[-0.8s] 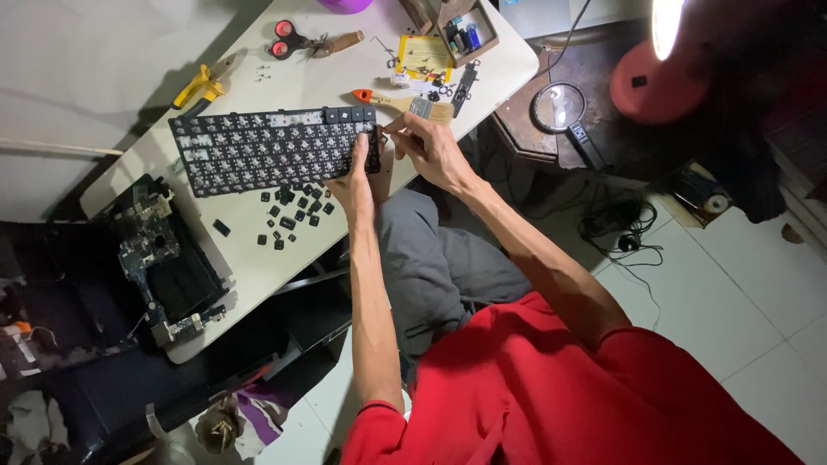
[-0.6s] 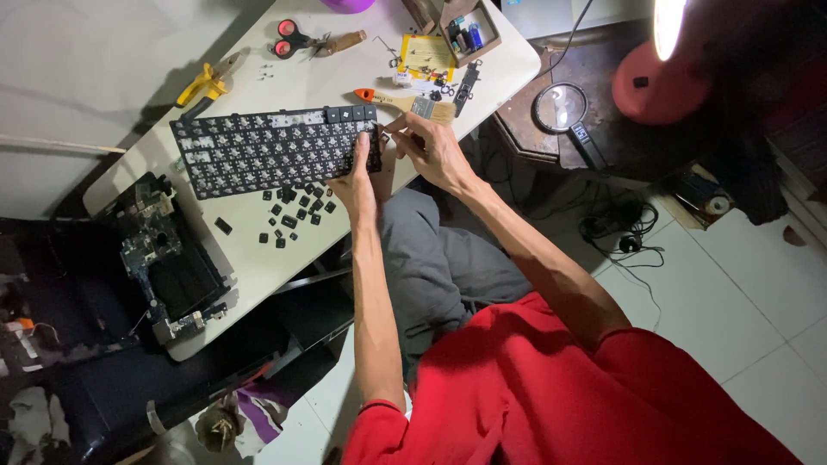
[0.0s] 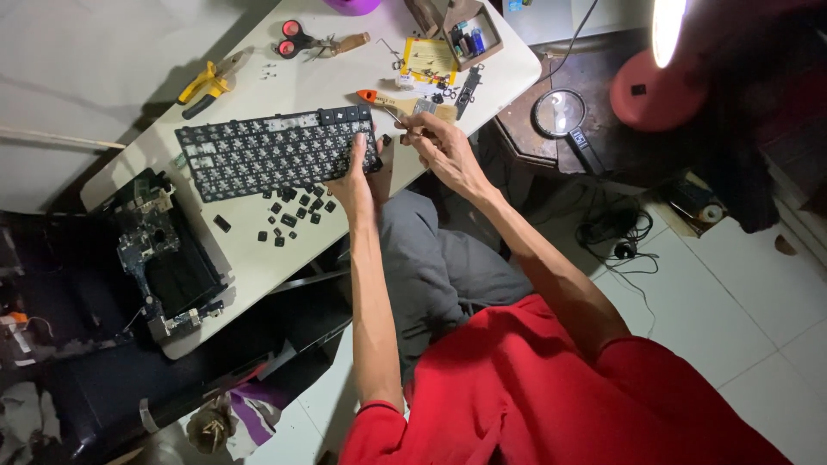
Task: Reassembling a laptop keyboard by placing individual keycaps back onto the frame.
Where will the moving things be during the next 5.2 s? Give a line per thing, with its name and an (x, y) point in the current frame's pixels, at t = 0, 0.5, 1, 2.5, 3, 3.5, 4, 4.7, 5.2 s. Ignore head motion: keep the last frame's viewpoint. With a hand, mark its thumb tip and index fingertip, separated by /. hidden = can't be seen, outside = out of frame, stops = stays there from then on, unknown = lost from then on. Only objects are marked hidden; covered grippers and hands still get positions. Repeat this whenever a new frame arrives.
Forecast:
thin screwdriver with orange handle: (416, 129) (413, 120) (417, 120) (409, 111) (411, 119) (414, 120) (414, 119) (408, 132) (411, 129)
left hand: (363, 127)/(340, 129) (349, 125)/(318, 138) (364, 142)/(355, 135) (370, 132)/(335, 134) (361, 133)/(334, 133) (363, 139)/(333, 136) (372, 117)/(331, 137) stops
right hand: (412, 133)/(401, 124) (425, 132)/(401, 117) (409, 123)/(399, 114) (387, 113)/(389, 109) (383, 122)/(388, 119) (385, 121)/(387, 119) (400, 110)/(383, 116) (390, 133)/(387, 127) (387, 128)/(386, 124)

